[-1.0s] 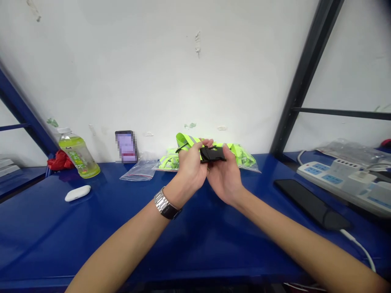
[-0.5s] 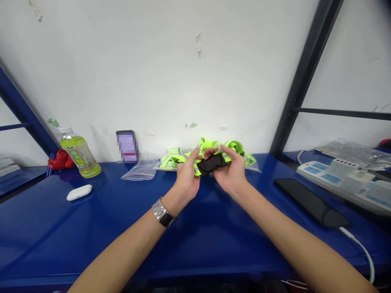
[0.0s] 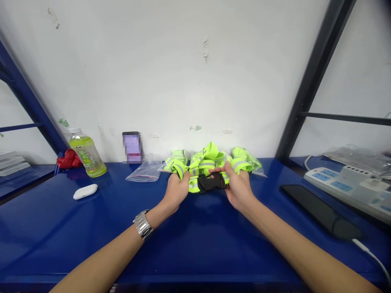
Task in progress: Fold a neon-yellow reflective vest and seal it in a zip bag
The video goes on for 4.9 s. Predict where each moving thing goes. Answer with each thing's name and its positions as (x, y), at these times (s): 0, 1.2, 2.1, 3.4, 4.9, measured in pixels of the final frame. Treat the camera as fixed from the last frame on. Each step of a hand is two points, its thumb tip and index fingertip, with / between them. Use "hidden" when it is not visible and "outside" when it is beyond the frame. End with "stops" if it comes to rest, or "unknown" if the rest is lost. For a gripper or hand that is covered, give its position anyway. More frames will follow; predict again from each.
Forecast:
neon-yellow reflective vest: (208, 169) (204, 179) (203, 186) (202, 187) (205, 185)
left hand: (190, 171)/(188, 172) (185, 198)/(191, 197) (201, 218)/(202, 208) (202, 217)/(207, 200) (197, 188)/(197, 191)
right hand: (224, 159)/(223, 168) (200, 201)/(202, 201) (207, 222)/(208, 214) (215, 219)/(206, 198) (209, 195)/(205, 188)

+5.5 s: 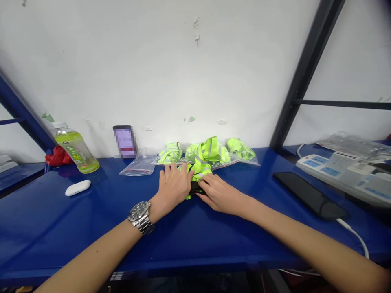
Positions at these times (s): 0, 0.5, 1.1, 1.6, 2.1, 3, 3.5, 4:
neon-yellow reflective vest: (198, 173) (196, 177) (194, 174) (195, 173) (197, 173) (195, 183) (201, 182) (195, 184)
left hand: (192, 171)/(186, 170) (189, 179)/(190, 185) (186, 167)/(186, 173) (185, 175)/(186, 177) (194, 188)/(194, 183) (180, 174)/(186, 173) (208, 207)/(204, 173) (199, 196)/(196, 181)
right hand: (199, 195)/(199, 191) (197, 180)/(211, 188) (196, 195)/(197, 169) (195, 192)/(201, 181) (198, 188)/(199, 172) (200, 169)/(211, 182) (200, 171)/(209, 181) (200, 193)/(192, 178)

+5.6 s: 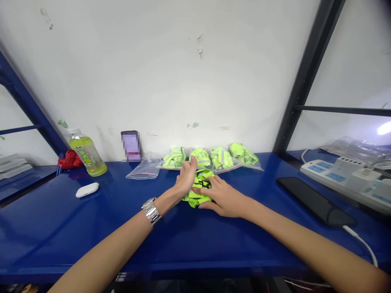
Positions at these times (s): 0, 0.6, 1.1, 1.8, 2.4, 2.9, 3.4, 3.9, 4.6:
neon-yellow reflective vest: (199, 189) (202, 187) (199, 190) (198, 196) (199, 193) (202, 194) (205, 175) (216, 185) (214, 183)
left hand: (193, 159)/(197, 166) (201, 211)/(200, 177) (203, 185)/(189, 196) (198, 183)/(200, 185) (203, 210)/(198, 189) (197, 209)/(200, 190) (194, 185)/(199, 168) (215, 195)/(215, 168) (227, 198)/(212, 169)
right hand: (200, 207)/(192, 190) (204, 207)/(196, 187) (203, 180)/(204, 184) (197, 214)/(193, 184) (200, 212)/(199, 189) (202, 211)/(203, 192) (201, 178)/(203, 153) (215, 169)/(214, 171) (217, 168)/(213, 167)

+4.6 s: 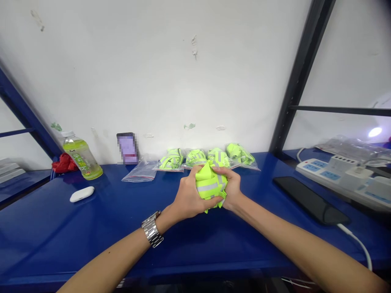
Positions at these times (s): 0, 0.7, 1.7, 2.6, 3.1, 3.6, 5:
neon-yellow reflective vest: (210, 185) (206, 176) (201, 174) (201, 176) (209, 189) (204, 186) (205, 180)
left hand: (223, 200)/(208, 171) (211, 187)/(203, 168) (201, 185)/(198, 167) (198, 192)/(199, 168) (201, 200)/(209, 186) (205, 202)/(203, 168) (201, 199)/(197, 164)
right hand: (213, 169)/(209, 168) (205, 169)/(203, 164) (200, 170)/(197, 166) (208, 165)/(209, 158) (205, 185)/(203, 181) (206, 171)/(197, 174) (203, 170)/(203, 166)

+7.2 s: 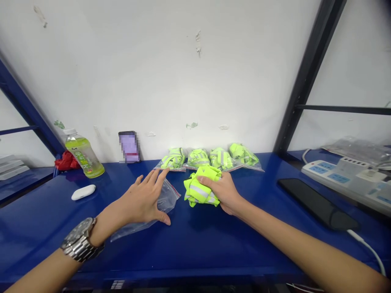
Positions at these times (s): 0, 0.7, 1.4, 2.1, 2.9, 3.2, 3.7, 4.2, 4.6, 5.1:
neon-yellow reflective vest: (203, 186) (208, 178) (209, 180) (207, 183) (208, 187) (208, 186) (206, 182) (202, 179) (205, 180) (206, 177)
clear zip bag: (153, 208) (169, 186) (175, 199) (178, 203) (174, 202) (171, 193) (168, 190) (165, 188) (163, 186) (168, 187)
left hand: (171, 219)/(168, 167) (188, 197)/(188, 162) (193, 202)/(184, 161) (200, 213)/(190, 165) (205, 205)/(200, 185) (197, 202)/(203, 179) (197, 193)/(209, 166) (197, 192)/(212, 168) (195, 182)/(190, 182) (197, 184)/(194, 193)
right hand: (198, 177)/(199, 175) (206, 169)/(205, 163) (205, 171)/(204, 166) (201, 180)/(203, 176) (202, 181)/(203, 177) (200, 183)/(204, 182) (198, 184)/(202, 179) (199, 183)/(200, 179) (199, 180)/(205, 178) (201, 177)/(208, 177)

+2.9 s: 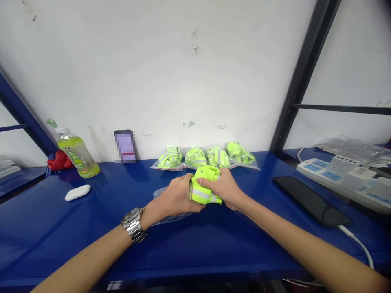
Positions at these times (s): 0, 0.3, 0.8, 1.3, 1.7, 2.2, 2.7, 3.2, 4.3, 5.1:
neon-yellow reflective vest: (205, 186) (205, 185) (203, 181) (200, 178) (203, 179) (203, 176) (204, 177) (204, 185) (207, 174) (196, 188)
clear zip bag: (171, 202) (166, 192) (163, 189) (163, 187) (161, 185) (166, 186) (170, 195) (177, 209) (188, 178) (173, 174)
left hand: (202, 204)/(198, 184) (195, 201)/(200, 178) (194, 192)/(206, 165) (194, 191)/(210, 167) (192, 181)/(187, 181) (194, 183)/(192, 192) (198, 194)/(192, 168) (191, 201)/(198, 169) (197, 188)/(196, 163) (189, 187)/(187, 194)
right hand: (199, 180)/(200, 176) (198, 182)/(201, 181) (195, 183)/(199, 178) (197, 182)/(198, 178) (197, 179)/(202, 177) (198, 176)/(205, 176) (200, 173)/(203, 170) (198, 181)/(200, 179) (207, 184)/(205, 169) (203, 194)/(189, 185)

